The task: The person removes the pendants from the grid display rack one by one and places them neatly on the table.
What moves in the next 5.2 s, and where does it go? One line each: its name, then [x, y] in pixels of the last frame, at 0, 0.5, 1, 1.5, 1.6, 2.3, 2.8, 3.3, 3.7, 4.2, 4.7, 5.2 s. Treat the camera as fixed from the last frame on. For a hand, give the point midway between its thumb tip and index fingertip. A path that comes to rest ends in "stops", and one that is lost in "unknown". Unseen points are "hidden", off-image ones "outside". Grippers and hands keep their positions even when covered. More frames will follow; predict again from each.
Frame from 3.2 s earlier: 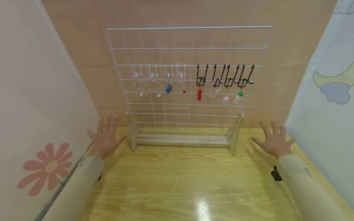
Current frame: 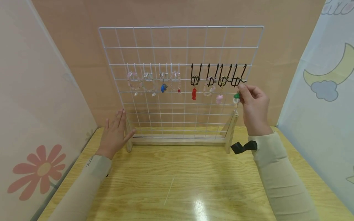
green and white figure keychain: [237, 97] [238, 99] [231, 117] [211, 140] [209, 143] [191, 165] [187, 165] [185, 163] stops
right hand: [243, 86] [246, 87] [237, 107] [214, 131] [211, 136] [191, 158] [187, 157] [188, 155] [195, 139] [217, 113] [228, 92] [224, 88]

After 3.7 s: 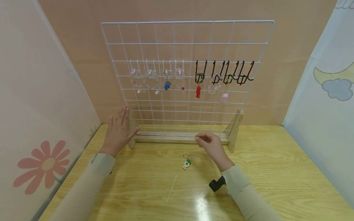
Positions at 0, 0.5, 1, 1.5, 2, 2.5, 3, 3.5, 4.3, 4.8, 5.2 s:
pink and purple figure keychain: [225, 96] [225, 96] [225, 96] [222, 96] [220, 97] [217, 96] [220, 99] [224, 102] [213, 128] [206, 146] [208, 157]
right hand: [199, 138] [222, 112] [234, 90] [229, 86] [228, 84] [225, 82] [227, 84] [232, 86] [217, 115] [208, 135] [205, 147]

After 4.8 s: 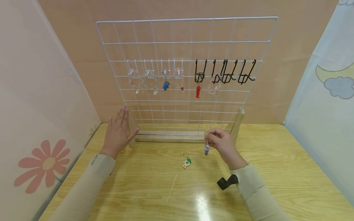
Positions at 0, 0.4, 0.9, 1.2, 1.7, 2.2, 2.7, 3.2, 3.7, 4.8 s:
pink and purple figure keychain: [207, 148] [208, 158] [206, 162] stops
right hand: [208, 136] [206, 148] [203, 151] [201, 151] [200, 152] [201, 151] [205, 134] [221, 104] [222, 89] [221, 83]

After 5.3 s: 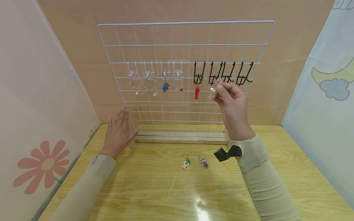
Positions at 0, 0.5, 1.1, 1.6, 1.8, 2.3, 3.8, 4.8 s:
pale pink bead bracelet: [215, 90] [213, 99] [208, 125] [209, 139] [210, 143] [209, 152] [213, 157] [211, 158]
right hand: [220, 84] [216, 95] [211, 122] [213, 138] [213, 142] [213, 149] [221, 149] [212, 122]

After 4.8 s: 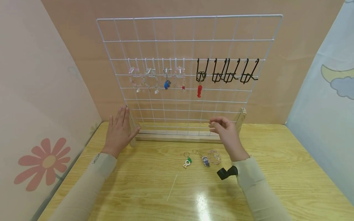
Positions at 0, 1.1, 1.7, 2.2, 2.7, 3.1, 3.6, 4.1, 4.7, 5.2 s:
red figure keychain: [200, 91] [199, 91] [197, 96] [200, 98] [200, 97] [200, 103] [195, 121] [188, 138] [180, 151] [176, 159]
right hand: [215, 121] [204, 88] [199, 85] [199, 86] [200, 85] [200, 91] [194, 110] [185, 130] [178, 144] [175, 153]

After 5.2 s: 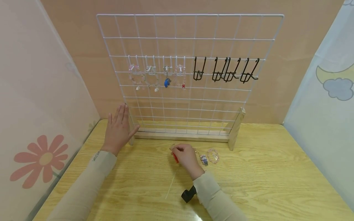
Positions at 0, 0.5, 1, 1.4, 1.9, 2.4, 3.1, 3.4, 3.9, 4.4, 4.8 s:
red figure keychain: [175, 158] [170, 162] [171, 163] [167, 166] stops
right hand: [174, 152] [171, 157] [172, 158] [175, 157] [176, 150] [179, 129] [190, 91] [189, 83] [184, 79] [183, 79] [181, 78]

